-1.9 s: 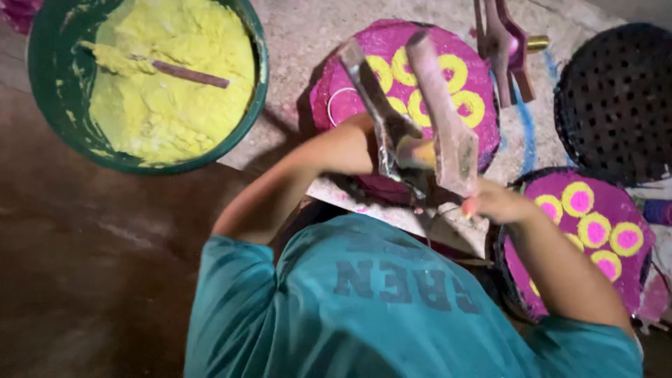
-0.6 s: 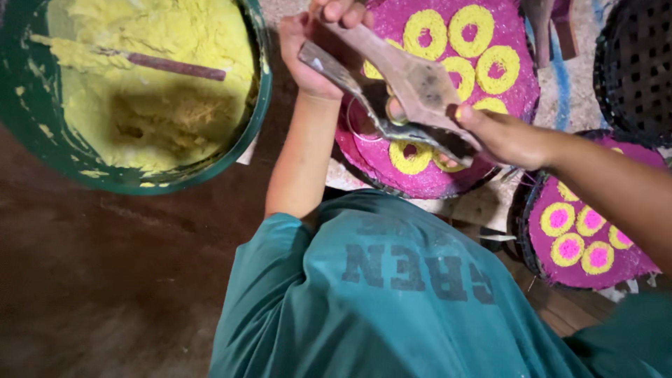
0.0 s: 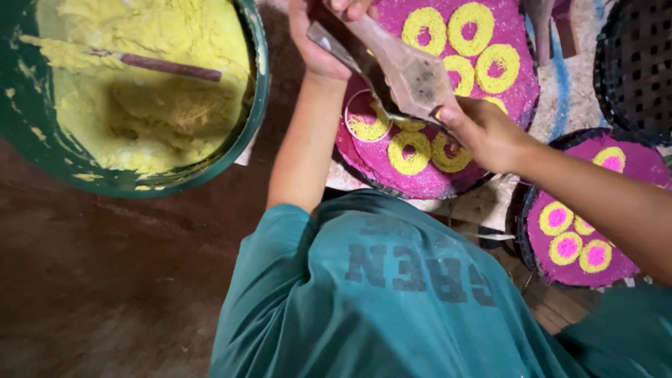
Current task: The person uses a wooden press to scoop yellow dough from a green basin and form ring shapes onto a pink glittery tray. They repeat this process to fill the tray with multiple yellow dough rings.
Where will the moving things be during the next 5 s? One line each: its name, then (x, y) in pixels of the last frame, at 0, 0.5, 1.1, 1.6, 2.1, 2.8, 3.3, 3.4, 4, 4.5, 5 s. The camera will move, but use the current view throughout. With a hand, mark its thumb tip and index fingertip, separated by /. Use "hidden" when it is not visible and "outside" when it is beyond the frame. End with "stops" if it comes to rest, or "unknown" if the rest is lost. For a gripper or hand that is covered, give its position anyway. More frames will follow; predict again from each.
wooden press with yellow dough: (407, 84) (405, 102) (523, 23) outside outside outside stops
wooden press with pink dough: (550, 19) (550, 19) (550, 19) (550, 19) (550, 19) outside (482, 103) (473, 98) (423, 79) (452, 30) (478, 53)
thin white ring mold: (368, 116) (368, 116) (368, 113) (351, 95) (302, 134) hidden hidden hidden hidden hidden hidden
left hand: outside/(330, 7) (311, 22)/(328, 23) (371, 144)/(354, 70) (362, 132)/(328, 68) (316, 158)/(281, 114) (347, 110)/(341, 68) outside outside outside outside outside
right hand: (445, 110)/(437, 110) (446, 120)/(453, 148) (554, 82)/(493, 64) (522, 1)/(495, 6) outside (547, 19)/outside (478, 109)/(444, 148) (473, 101)/(446, 144) (440, 98)/(432, 109) (456, 67)/(445, 102) (468, 90)/(448, 128)

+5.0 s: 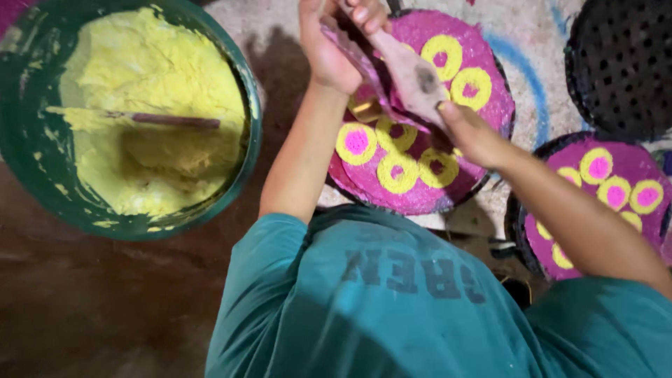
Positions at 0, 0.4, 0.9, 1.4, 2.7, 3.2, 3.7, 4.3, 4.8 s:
wooden press with pink dough: (407, 82) (446, 91) (458, 125) (466, 132) (513, 57) (584, 48) (363, 272) outside outside
left hand: outside/(347, 13) (353, 9)/(373, 30) (366, 24)/(387, 47) (369, 48)/(386, 67) unknown
right hand: (444, 103)/(434, 139) (457, 109)/(453, 131) (473, 142)/(453, 173) (471, 143)/(468, 170) (490, 91)/(489, 103) (477, 79)/(476, 93) (451, 267)/(451, 180) (179, 235)/(180, 201) outside

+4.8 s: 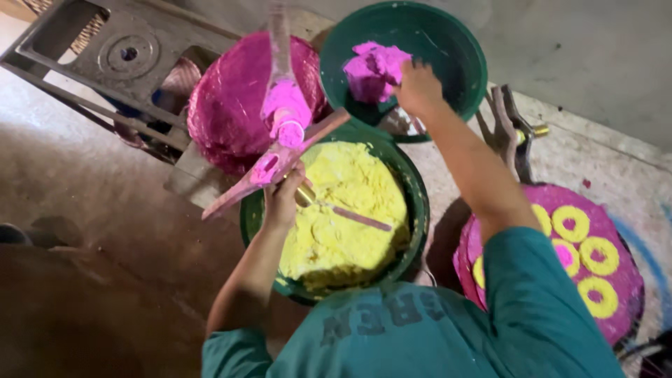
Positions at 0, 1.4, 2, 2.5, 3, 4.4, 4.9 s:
wooden press with pink dough: (273, 158) (299, 165) (335, 199) (324, 188) (318, 193) (328, 225) (308, 219)
wooden spatula with pink dough: (410, 105) (453, 103) (427, 167) (359, 202) (374, 222) (453, 218) (450, 214)
left hand: (301, 172)/(301, 166) (313, 153)/(307, 136) (345, 210)/(337, 181) (314, 189)/(296, 163) (319, 175)/(293, 155) (330, 228)/(321, 193) (309, 219)/(300, 188)
right hand: (393, 86)/(403, 62) (479, 114)/(459, 105) (398, 203)/(387, 198) (384, 237)/(362, 208) (385, 242)/(377, 218) (399, 266)/(389, 246) (434, 263)/(413, 241)

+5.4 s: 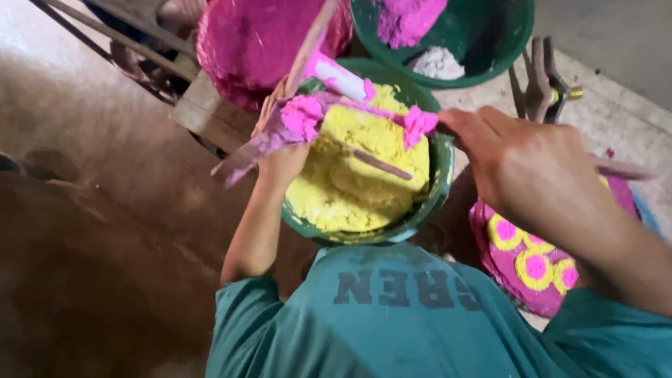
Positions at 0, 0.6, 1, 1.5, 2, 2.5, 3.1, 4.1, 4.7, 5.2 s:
wooden press with pink dough: (297, 116) (320, 93) (307, 90) (274, 89) (430, 148) (532, 257) (659, 311) (657, 315) (627, 276) (667, 290)
wooden spatula with pink dough: (462, 131) (397, 117) (454, 88) (453, 30) (424, 50) (424, 50) hidden hidden hidden hidden
left hand: (325, 114)/(319, 94) (329, 61)/(310, 36) (323, 117)/(327, 101) (290, 121)/(292, 98) (417, 183)/(432, 167) (541, 294)/(560, 270) (565, 279)/(551, 241) (661, 232)/outside (601, 195)/(628, 203) (662, 206)/outside
right hand: (459, 159)/(437, 131) (405, 137)/(395, 113) (463, 107)/(451, 86) (457, 33)/(456, 23) (591, 89)/(566, 13) (633, 303)/outside outside/(668, 346) outside/(649, 357) outside/(625, 329) outside/(644, 326)

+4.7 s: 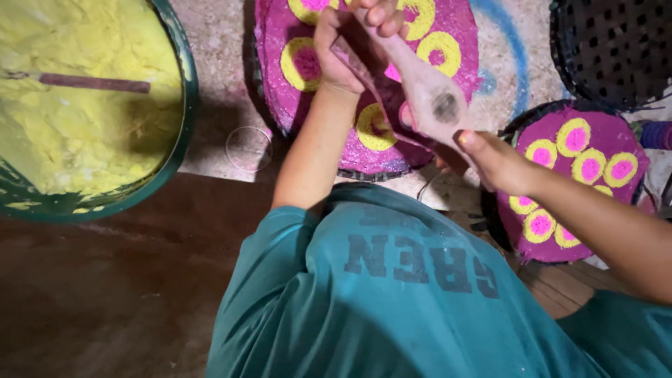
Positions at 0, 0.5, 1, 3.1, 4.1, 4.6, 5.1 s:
wooden press with pink dough: (425, 100) (446, 106) (469, 90) outside outside stops
dark woven bamboo tray: (617, 47) (617, 47) (617, 47) (617, 47) (618, 5) outside outside
left hand: (334, 9)/(364, 7) outside outside outside (254, 62)/(254, 49) (418, 33)/(421, 1) (339, 30)/(343, 21)
right hand: (466, 136)/(437, 160) (504, 141)/(439, 156) (513, 127)/(475, 151) outside (576, 20)/(570, 18) (574, 35)/(569, 23) (656, 85)/outside

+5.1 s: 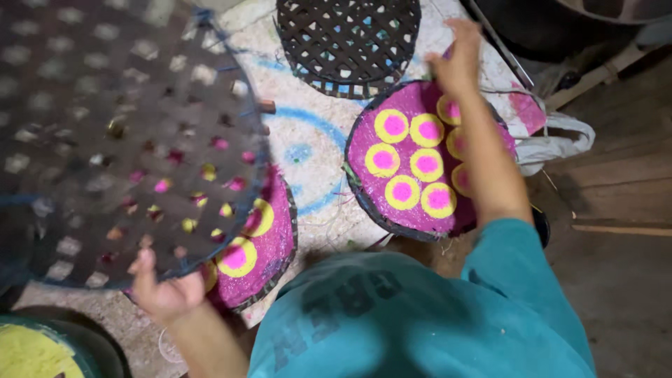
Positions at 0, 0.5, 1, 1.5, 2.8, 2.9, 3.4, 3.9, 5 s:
dark woven bamboo tray: (121, 136) (87, 175) (100, 172) (109, 174) (322, 121) (401, 126) (452, 151) (447, 162) (447, 162)
stack of small colored plastic cups: (449, 55) (464, 46) (423, 61) (423, 70) (506, 148) hidden hidden hidden hidden
pink glittery mat with dough rings: (226, 231) (226, 231) (226, 231) (226, 231) (226, 231) (226, 231) (226, 231) (226, 231) (190, 238)
left hand: (145, 258)/(140, 255) (117, 282)/(92, 256) (123, 276)/(111, 251) (121, 274)/(111, 247) (281, 187)/(276, 173) (335, 172)/(334, 158) (374, 159)/(373, 154) (307, 182)/(303, 169) (121, 269)/(115, 271)
right hand: (427, 53)/(446, 19) (459, 53)/(474, 29) (414, 80)/(425, 52) (415, 93)/(430, 60) (493, 160)/(478, 138) (499, 173)/(511, 148) (501, 203)/(524, 189) (493, 183)/(512, 170) (262, 158)/(266, 154)

